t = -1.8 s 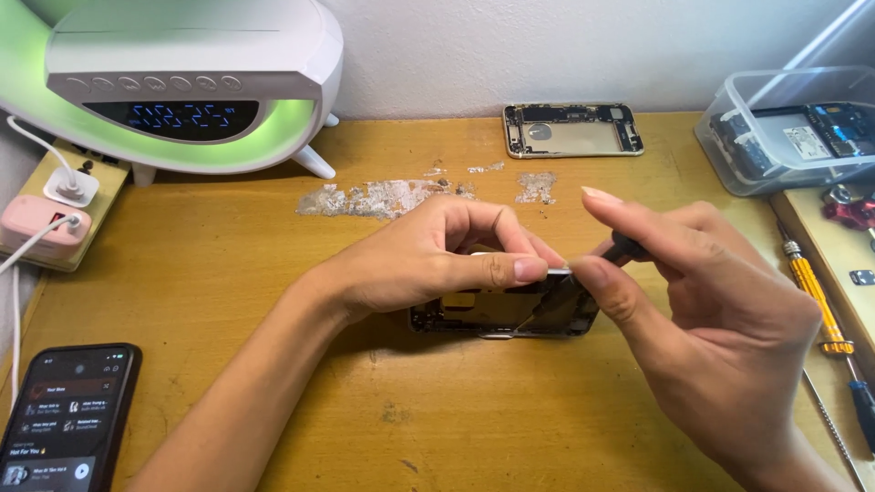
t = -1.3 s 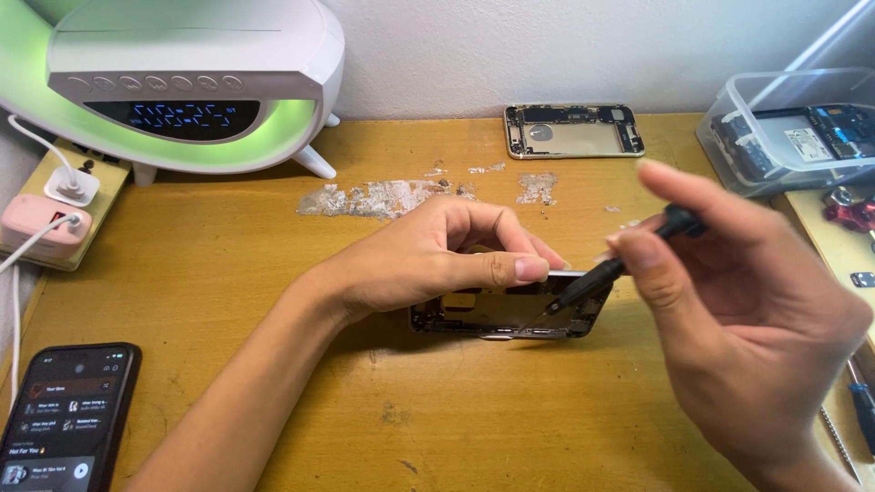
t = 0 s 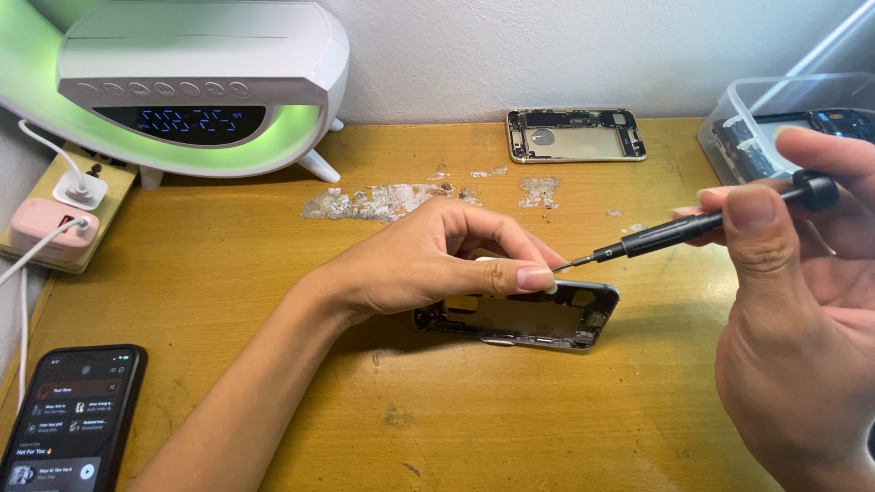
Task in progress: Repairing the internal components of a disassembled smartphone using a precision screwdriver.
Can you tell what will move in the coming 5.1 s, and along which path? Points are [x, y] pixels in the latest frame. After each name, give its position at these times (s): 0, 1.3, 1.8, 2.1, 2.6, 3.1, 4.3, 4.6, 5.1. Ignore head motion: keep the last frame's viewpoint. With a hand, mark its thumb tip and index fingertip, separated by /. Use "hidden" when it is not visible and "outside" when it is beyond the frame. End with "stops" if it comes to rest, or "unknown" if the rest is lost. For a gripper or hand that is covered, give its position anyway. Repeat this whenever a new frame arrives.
black precision screwdriver: [690, 228] [578, 302] [573, 301] [571, 300] [535, 290] [533, 288] [552, 291] [585, 281] [708, 214]
left hand: [540, 281]/[542, 290] [542, 267]/[540, 281] [541, 265]/[542, 280] [541, 266]/[540, 279] [537, 262]/[536, 281] [532, 259]/[530, 280] [534, 266]/[538, 278] [537, 267]/[542, 279] [548, 260]/[552, 277]
right hand: [750, 178]/[782, 144] [574, 280]/[614, 239] [575, 281]/[613, 238] [578, 281]/[614, 233] [529, 257]/[541, 202] [543, 261]/[543, 199] [557, 264]/[572, 207] [593, 249]/[629, 189] [776, 152]/[786, 110]

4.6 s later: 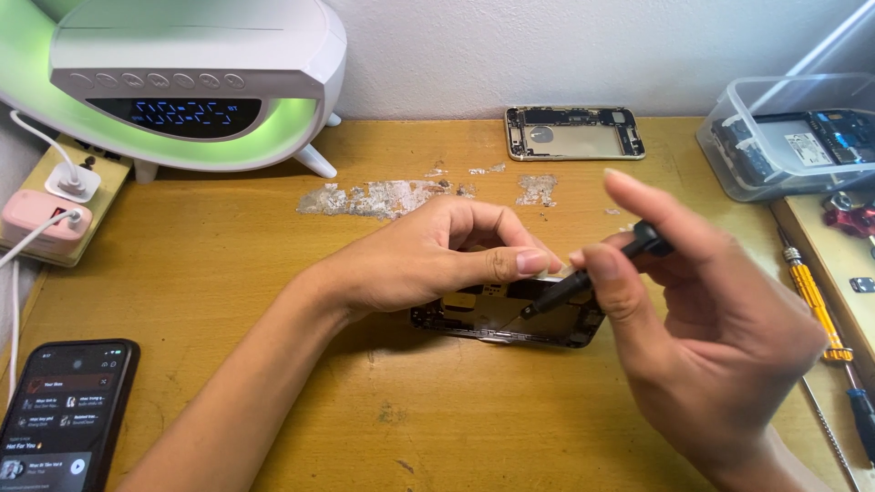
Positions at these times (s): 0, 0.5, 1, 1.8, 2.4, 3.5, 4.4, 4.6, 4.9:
black precision screwdriver: [584, 279] [709, 212] [691, 219] [749, 186] [693, 189] [669, 201] [627, 232] [632, 230] [640, 229]
left hand: [536, 264]/[541, 276] [547, 256]/[550, 274] [550, 261]/[555, 277] [544, 260]/[550, 269] [551, 225]/[541, 223] [561, 227]/[556, 220] [562, 228]/[560, 217] [562, 228]/[560, 217] [568, 218]/[556, 215]
right hand: [592, 246]/[629, 185] [778, 149]/[788, 107] [750, 161]/[770, 115] [839, 133]/[840, 94] [739, 140]/[751, 122] [705, 157]/[707, 138] [654, 179]/[630, 158] [664, 175]/[642, 157] [672, 174]/[647, 155]

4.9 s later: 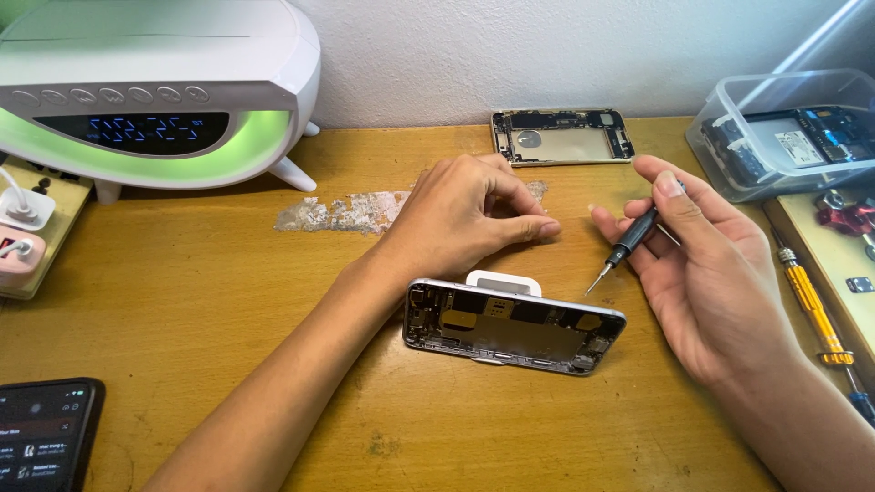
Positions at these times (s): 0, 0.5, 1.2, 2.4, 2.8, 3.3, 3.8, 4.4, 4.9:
black precision screwdriver: [633, 238] [639, 234] [640, 236] [757, 311] [617, 338] [591, 337] [576, 340] [667, 299] [693, 291]
opened silver smartphone chassis: [513, 327] [513, 327] [513, 327] [508, 335] [499, 329] [498, 330] [496, 333] [505, 334] [505, 334]
small metal bracket: hidden hidden hidden hidden hidden hidden hidden [504, 417] [521, 396]
left hand: [558, 229]/[546, 225] [545, 256]/[543, 221] [555, 237]/[527, 220] [481, 309]/[467, 295] [475, 319]/[472, 296] [471, 323]/[472, 300] [472, 326]/[469, 303] [479, 354]/[458, 381] [510, 396]/[483, 413]
right hand: [665, 181]/[637, 160] [667, 180]/[640, 158] [665, 180]/[634, 158] [850, 176]/[821, 161] [621, 308]/[653, 280] [610, 305]/[628, 281] [610, 316]/[664, 300] [748, 250]/[757, 227] [804, 223]/[803, 198]

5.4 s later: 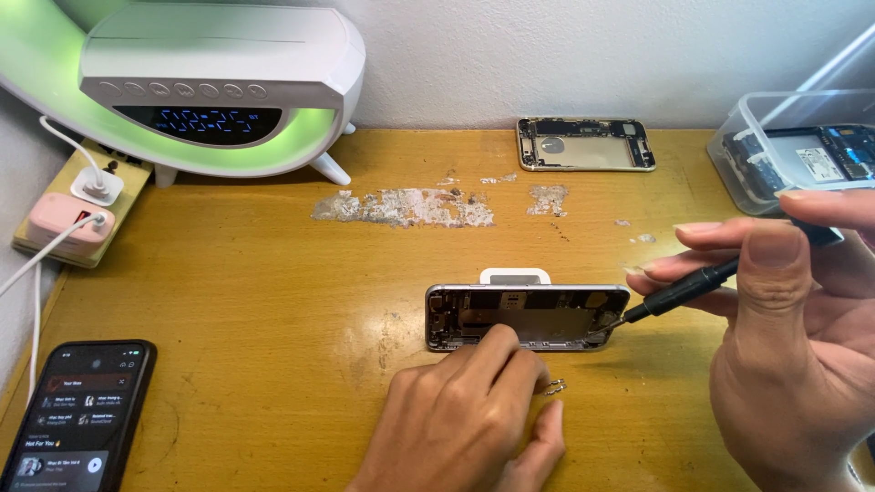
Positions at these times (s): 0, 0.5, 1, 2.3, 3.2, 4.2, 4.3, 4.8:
black precision screwdriver: [697, 284] [689, 286] [624, 319] [589, 316] [564, 299] [524, 280] [519, 298] [553, 297]
small metal bracket: [555, 390] [535, 396] [338, 375] hidden hidden hidden hidden hidden
left hand: [546, 406]/[518, 393] [528, 402]/[502, 401] [331, 382]/[328, 416] [461, 328]/[436, 281] [448, 304]/[452, 282] [448, 305]/[452, 288] [448, 305]/[452, 288] [486, 348]/[467, 314]
right hand: [782, 221]/[778, 207] [753, 228]/[772, 214] [654, 273]/[696, 263] [552, 339]/[646, 258] [532, 316]/[604, 248] [491, 283]/[512, 234] [499, 272]/[521, 222] [570, 251]/[606, 197]

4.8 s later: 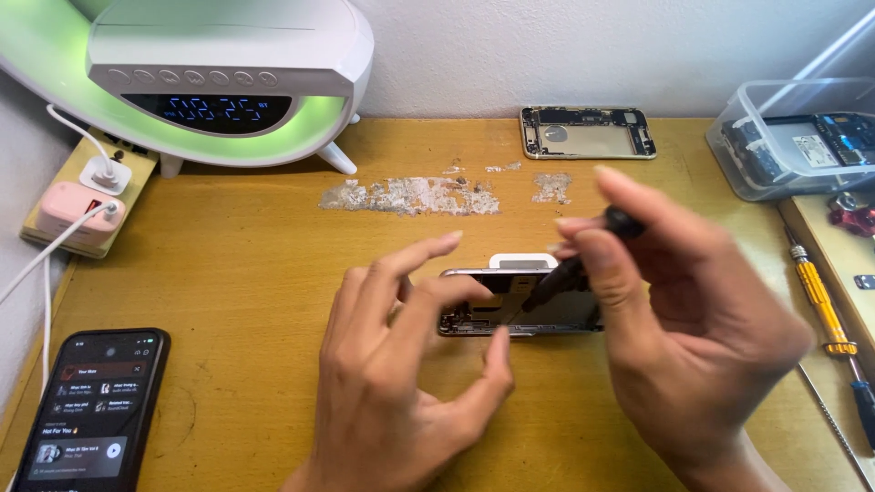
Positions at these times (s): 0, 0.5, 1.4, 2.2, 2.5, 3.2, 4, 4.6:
black precision screwdriver: [563, 277] [588, 259] [532, 279] [508, 267] [506, 278] [511, 281] [536, 272] [537, 279]
left hand: [498, 328]/[480, 296] [498, 351]/[479, 352] [476, 374]/[449, 342] [439, 299]/[436, 281] [438, 298]/[437, 279] [439, 301]/[436, 279] [443, 307]/[430, 269] [448, 311]/[441, 277]
right hand: [580, 233]/[615, 179] [622, 200]/[659, 163] [542, 260]/[570, 215] [494, 260]/[493, 213] [497, 257]/[518, 214] [478, 276]/[505, 226] [522, 264]/[572, 203] [520, 269]/[572, 217]

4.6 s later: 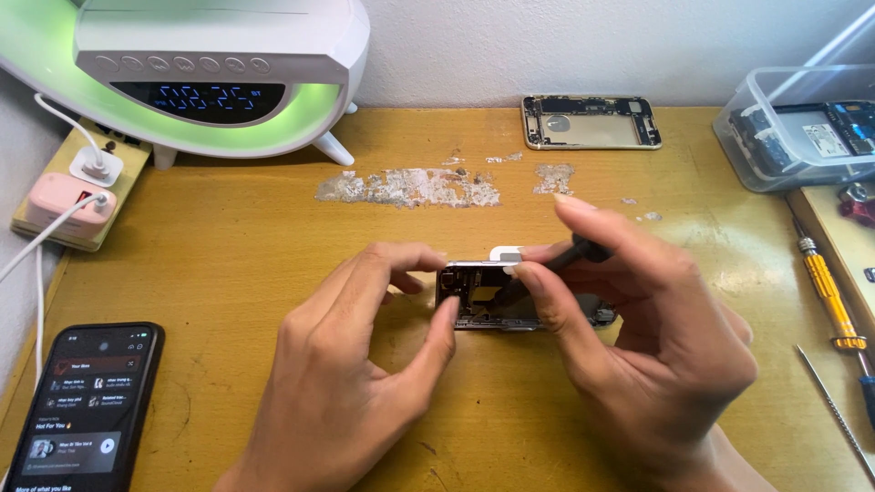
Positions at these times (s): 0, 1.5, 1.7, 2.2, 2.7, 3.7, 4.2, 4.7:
black precision screwdriver: [540, 273] [566, 259] [571, 257] [645, 232] [727, 207] [848, 196] outside [641, 228]
opened silver smartphone chassis: [526, 297] [527, 293] [528, 293] [535, 293] [537, 293] [463, 219] [497, 275] [509, 276]
white plastic flip-lid case: [514, 254] [514, 254] [514, 254] [514, 254] [514, 254] [708, 215] [759, 204] [759, 204]
left hand: [448, 307]/[441, 271] [483, 414]/[469, 396] [482, 414]/[469, 396] [496, 413]/[474, 372] [452, 294]/[457, 268] [382, 255]/[371, 214] [423, 277]/[417, 240] [455, 333]/[427, 220]
right hand: [522, 263]/[578, 208] [565, 231]/[628, 170] [575, 225]/[640, 162] [676, 174]/[782, 88] [759, 121]/[741, 103] [724, 214]/[727, 179] [801, 124]/[803, 78] [614, 230]/[661, 158]

